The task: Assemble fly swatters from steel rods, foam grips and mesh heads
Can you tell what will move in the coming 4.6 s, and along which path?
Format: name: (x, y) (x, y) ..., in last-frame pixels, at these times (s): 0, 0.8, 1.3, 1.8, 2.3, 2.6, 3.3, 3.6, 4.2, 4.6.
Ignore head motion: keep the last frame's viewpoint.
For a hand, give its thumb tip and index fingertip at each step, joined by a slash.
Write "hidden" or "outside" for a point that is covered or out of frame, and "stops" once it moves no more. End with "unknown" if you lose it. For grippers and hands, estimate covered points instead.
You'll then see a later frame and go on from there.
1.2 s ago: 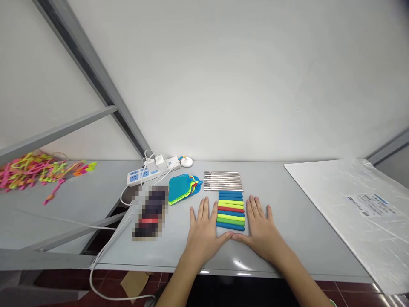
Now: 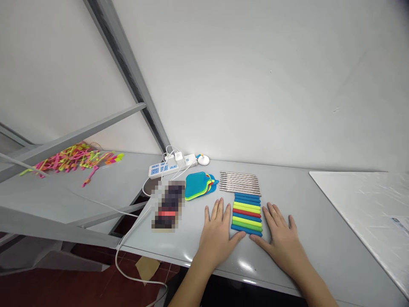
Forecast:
telescopic steel rod: (238, 173) (238, 173) (238, 173) (228, 173) (261, 168) (298, 236) (305, 229) (326, 244) (316, 240) (314, 242)
blue foam grip: (247, 231) (247, 231) (247, 231) (247, 231) (246, 231) (247, 231) (251, 244) (266, 245) (266, 243) (273, 249)

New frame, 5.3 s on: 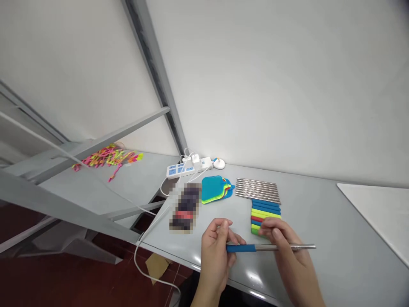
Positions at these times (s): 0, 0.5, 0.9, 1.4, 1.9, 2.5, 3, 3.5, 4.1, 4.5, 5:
telescopic steel rod: (281, 247) (237, 240) (225, 226) (212, 215) (193, 224) (210, 204) (255, 206) (261, 200) (261, 198) (264, 201) (265, 202)
blue foam grip: (240, 248) (209, 236) (205, 227) (203, 222) (183, 245) (205, 220) hidden hidden hidden hidden hidden
blue mesh swatter head: (213, 188) (213, 188) (213, 188) (213, 188) (211, 189) (220, 200) (261, 198) (318, 197) (310, 191) (309, 196) (306, 197)
left hand: (226, 220)/(229, 225) (194, 211)/(207, 216) (186, 214)/(207, 219) (195, 218)/(202, 220) (186, 248)/(196, 240) (206, 217)/(213, 221) (244, 217)/(249, 215) (249, 208)/(249, 210) (246, 206)/(248, 207) (248, 208)/(252, 206) (251, 209)/(254, 206)
right hand: (274, 232)/(267, 232) (246, 247)/(245, 251) (231, 227)/(234, 236) (216, 221)/(220, 223) (204, 214)/(198, 191) (232, 197)/(221, 194) unknown

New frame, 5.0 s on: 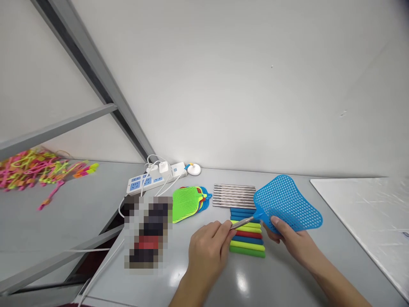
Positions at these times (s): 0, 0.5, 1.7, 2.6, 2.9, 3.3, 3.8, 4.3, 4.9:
telescopic steel rod: (242, 223) (248, 241) (250, 259) (275, 255) (287, 260) (326, 269) (326, 274) (324, 271) (314, 261)
blue foam grip: hidden hidden (168, 267) (106, 275) (100, 276) (141, 248) (169, 265) (170, 276) (168, 266)
blue mesh swatter head: (286, 205) (305, 228) (365, 269) outside outside hidden hidden hidden outside
left hand: (229, 231)/(232, 225) (233, 250)/(236, 245) (215, 247)/(214, 273) (225, 238)/(226, 269) (212, 237)/(212, 271) (202, 234)/(203, 266) (223, 245)/(221, 280) (198, 249)/(198, 281) (190, 241)/(192, 271)
right hand: (273, 214)/(280, 235) (280, 240)/(295, 267) (307, 246)/(312, 275) (334, 241)/(336, 268) (345, 240)/(351, 274) (384, 248)/(386, 283) (323, 251)/(333, 287) (324, 242)/(336, 278) (337, 230)/(314, 224)

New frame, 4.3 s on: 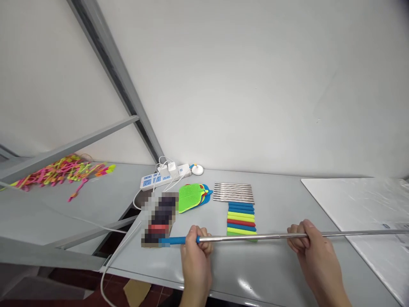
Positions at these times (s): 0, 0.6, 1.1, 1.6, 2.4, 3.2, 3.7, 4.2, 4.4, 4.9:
telescopic steel rod: (294, 236) (286, 228) (261, 227) (241, 229) (246, 225) (295, 208) hidden hidden hidden hidden
blue foam grip: (178, 240) (176, 235) (182, 233) (193, 245) (220, 231) (303, 221) hidden hidden hidden hidden
blue mesh swatter head: hidden (385, 212) (356, 225) (291, 215) (297, 214) (286, 187) stops
telescopic steel rod: (233, 183) (233, 183) (233, 183) (233, 183) (233, 183) (233, 183) (233, 183) (230, 184) (231, 182) (265, 182)
left hand: (199, 224)/(199, 246) (193, 219)/(195, 240) (200, 218)/(203, 239) (210, 221)/(216, 242) (205, 209)/(214, 219) (232, 226)/(235, 226) (229, 234)/(233, 229) (231, 242)/(232, 238) (230, 243)/(231, 239) (229, 242)/(231, 243)
right hand: (299, 219)/(308, 246) (308, 208)/(291, 204) (303, 212)/(271, 201) (270, 216)/(256, 207) (274, 214)/(259, 209) (299, 218)/(299, 213) (261, 195)/(261, 191) (226, 181)/(226, 184) (225, 182)/(225, 180) (264, 177)/(262, 177)

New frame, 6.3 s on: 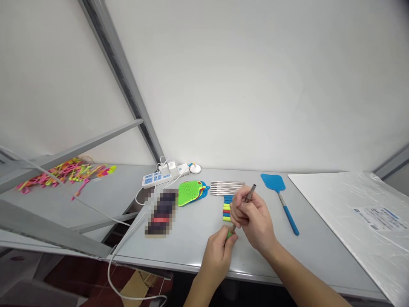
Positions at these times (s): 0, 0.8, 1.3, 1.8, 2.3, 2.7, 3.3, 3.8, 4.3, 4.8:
telescopic steel rod: (244, 207) (216, 208) (204, 208) (205, 208) (204, 211) (205, 215) (246, 208) (255, 201) (232, 230) (224, 233)
green foam grip: (229, 235) (208, 225) hidden hidden hidden hidden hidden (260, 239) (267, 240) (274, 242)
green mesh swatter head: (189, 193) (189, 193) (189, 193) (189, 193) (189, 193) (189, 193) (191, 191) (229, 206) (208, 224) (190, 225)
left hand: (233, 233)/(233, 244) (213, 224)/(217, 220) (212, 222)/(217, 221) (213, 223)/(217, 224) (210, 218)/(216, 218) (213, 221)/(216, 208) (193, 201)/(200, 196) (217, 215)/(229, 214) (214, 226)/(218, 217) (201, 225)/(202, 213)
right hand: (238, 204)/(240, 205) (198, 197)/(193, 212) (191, 201)/(193, 217) (194, 204)/(195, 218) (193, 206)/(192, 217) (201, 214)/(195, 216) (236, 207)/(234, 207) (243, 199)/(240, 198) (227, 228)/(228, 216) (231, 238)/(222, 232)

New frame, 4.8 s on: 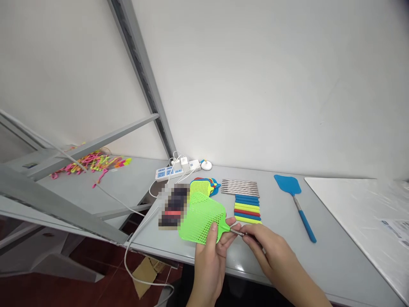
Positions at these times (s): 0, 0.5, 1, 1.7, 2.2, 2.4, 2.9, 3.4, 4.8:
telescopic steel rod: (238, 233) (247, 230) (229, 218) (247, 216) (246, 225) (241, 220) (250, 217) (234, 207) (223, 198)
green foam grip: (294, 247) (305, 250) (250, 227) (263, 221) (291, 226) (301, 228) (339, 236) (352, 225) (359, 227)
green mesh swatter head: (203, 221) (211, 221) (193, 197) (215, 201) (213, 214) (189, 205) (186, 199) (141, 188) (140, 170)
left hand: (216, 222)/(216, 210) (231, 224)/(234, 214) (208, 203)/(213, 199) (229, 203)/(234, 202) (234, 218)/(237, 218) (209, 208)/(210, 208) (226, 208)/(233, 209) (178, 192)/(183, 195) (207, 188)/(212, 191)
right hand: (247, 238)/(237, 231) (252, 232)/(247, 237) (252, 231)/(254, 242) (263, 222)/(267, 232) (257, 232)/(259, 237) (275, 231)/(277, 237) (273, 224)/(276, 227) (298, 220)/(303, 226) (304, 217)/(308, 222)

